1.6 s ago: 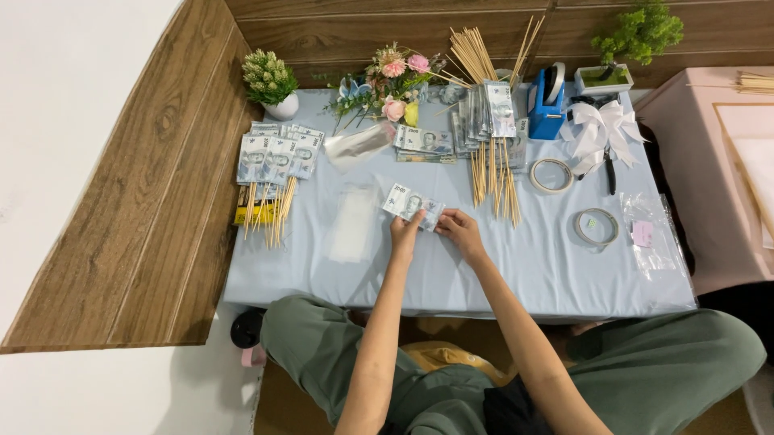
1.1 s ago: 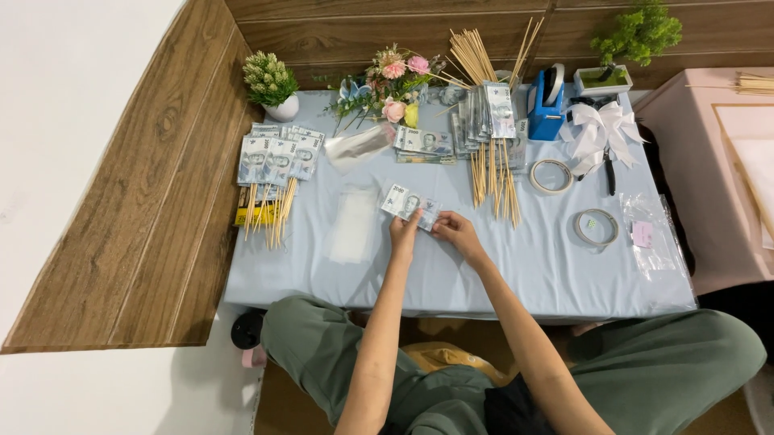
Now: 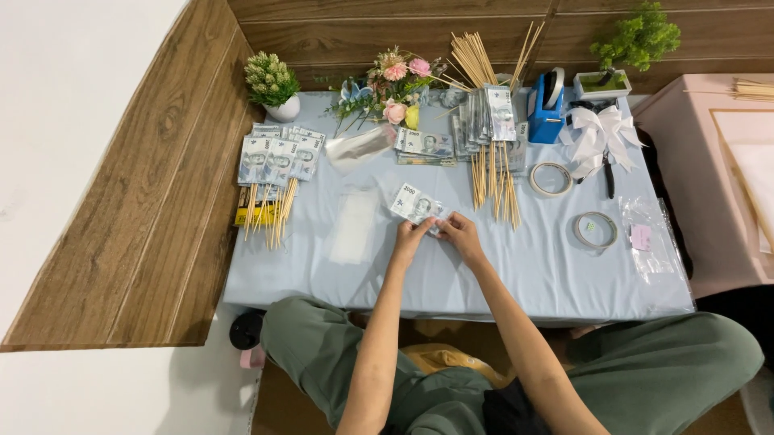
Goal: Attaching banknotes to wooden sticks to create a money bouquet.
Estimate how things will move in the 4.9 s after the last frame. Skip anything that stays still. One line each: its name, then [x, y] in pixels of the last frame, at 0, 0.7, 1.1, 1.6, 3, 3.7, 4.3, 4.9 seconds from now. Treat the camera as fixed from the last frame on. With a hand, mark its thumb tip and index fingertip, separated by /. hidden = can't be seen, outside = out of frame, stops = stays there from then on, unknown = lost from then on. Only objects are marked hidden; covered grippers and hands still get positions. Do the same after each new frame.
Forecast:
left hand: [442, 212]/[434, 223] [433, 213]/[430, 215] [438, 215]/[434, 215] [432, 210]/[429, 206] [433, 204]/[422, 204] [432, 205]/[420, 202] [430, 208]/[419, 202] [421, 202]/[408, 202]

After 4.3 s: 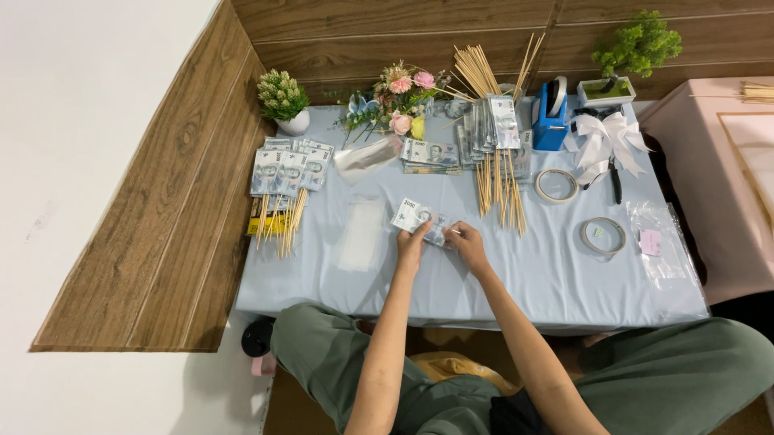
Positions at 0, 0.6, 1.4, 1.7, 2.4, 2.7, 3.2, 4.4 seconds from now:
banknote in clear plastic sleeve: [421, 221] [413, 221] [463, 182] [446, 209] [446, 216] stops
left hand: [435, 217]/[424, 212] [426, 211]/[414, 211] [431, 216]/[419, 201] [444, 237]/[447, 225] [438, 239]/[436, 238] [438, 239]/[435, 238] [438, 239]/[433, 238] [438, 240]/[431, 227]
right hand: [440, 230]/[444, 235] [441, 227]/[438, 229] [469, 209]/[467, 206] [451, 228]/[454, 229] [454, 237]/[457, 237] [452, 238]/[457, 238] [456, 237]/[461, 238] [456, 238]/[465, 226]

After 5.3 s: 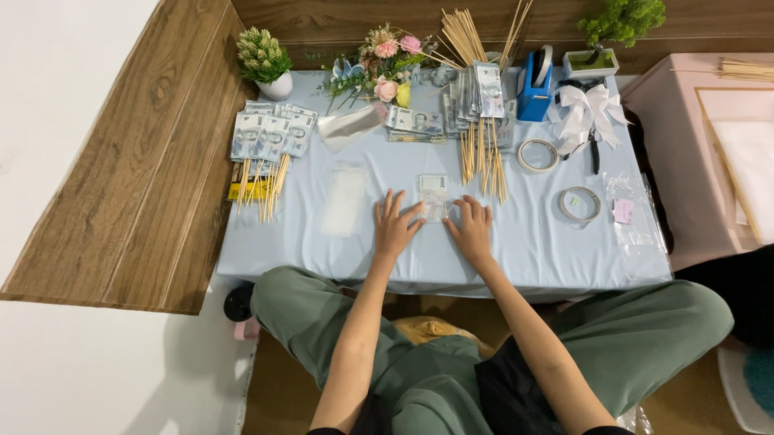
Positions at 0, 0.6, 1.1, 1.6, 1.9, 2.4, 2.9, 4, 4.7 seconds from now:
right hand: [442, 219]/[456, 202] [439, 219]/[440, 206] [441, 217]/[447, 203] [437, 219]/[439, 204] [438, 218]/[440, 204] [439, 217]/[442, 203] [465, 198]/[468, 180] [481, 52]/[475, 55] [480, 48]/[478, 46]

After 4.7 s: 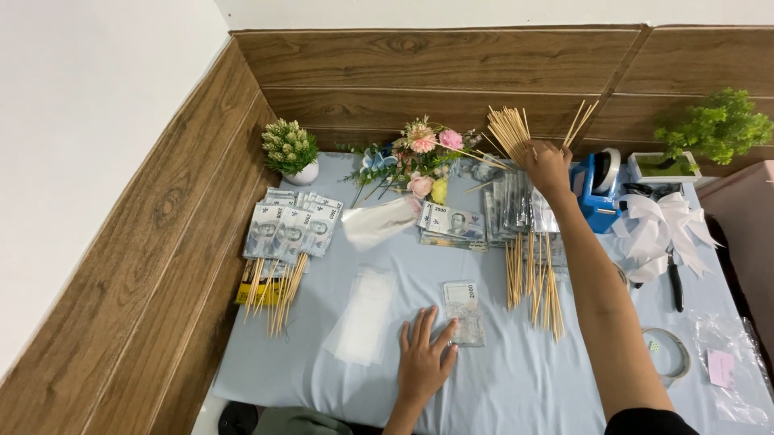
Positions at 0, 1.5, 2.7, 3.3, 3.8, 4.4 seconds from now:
banknote in clear plastic sleeve: [463, 313] [463, 313] [464, 283] [469, 275] stops
wooden stick: hidden [529, 123] [475, 326] stops
left hand: [454, 345]/[455, 321] [456, 342]/[457, 318] [465, 317]/[464, 301] [461, 312]/[465, 293] stops
right hand: [528, 148]/[525, 144] [535, 131]/[534, 132] [477, 334]/[479, 314] [465, 347]/[469, 321] stops

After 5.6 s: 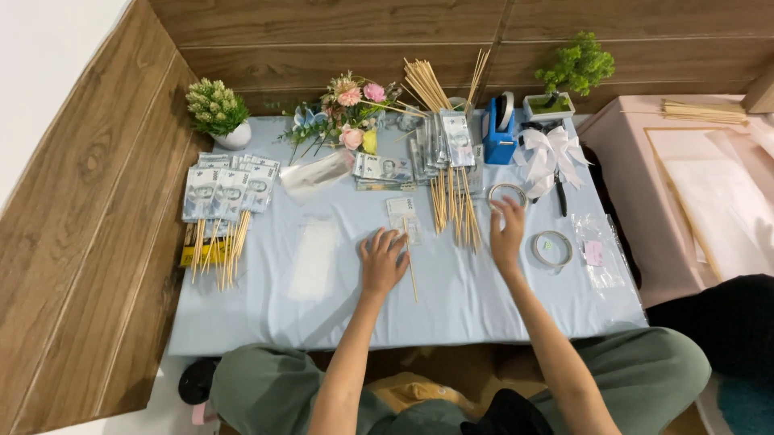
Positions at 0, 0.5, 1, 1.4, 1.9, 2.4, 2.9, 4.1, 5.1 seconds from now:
right hand: [495, 209]/[491, 201] [502, 136]/[506, 137] [510, 128]/[511, 132] [505, 149]/[510, 154] [511, 164]/[511, 164] [424, 217]/[410, 200] [411, 218]/[394, 192] [398, 223]/[390, 193] [408, 224]/[400, 196]

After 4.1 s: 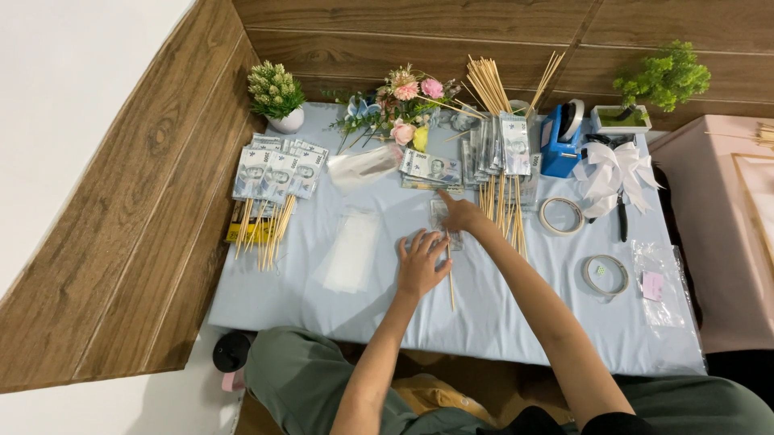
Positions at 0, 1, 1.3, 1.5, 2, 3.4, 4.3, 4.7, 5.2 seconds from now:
right hand: [442, 226]/[436, 194] [451, 229]/[446, 198] [455, 225]/[450, 194] [500, 196]/[491, 185] [570, 145]/[573, 148] [517, 213]/[512, 207] [450, 249]/[453, 211] [456, 246]/[453, 210] [459, 254]/[463, 216]

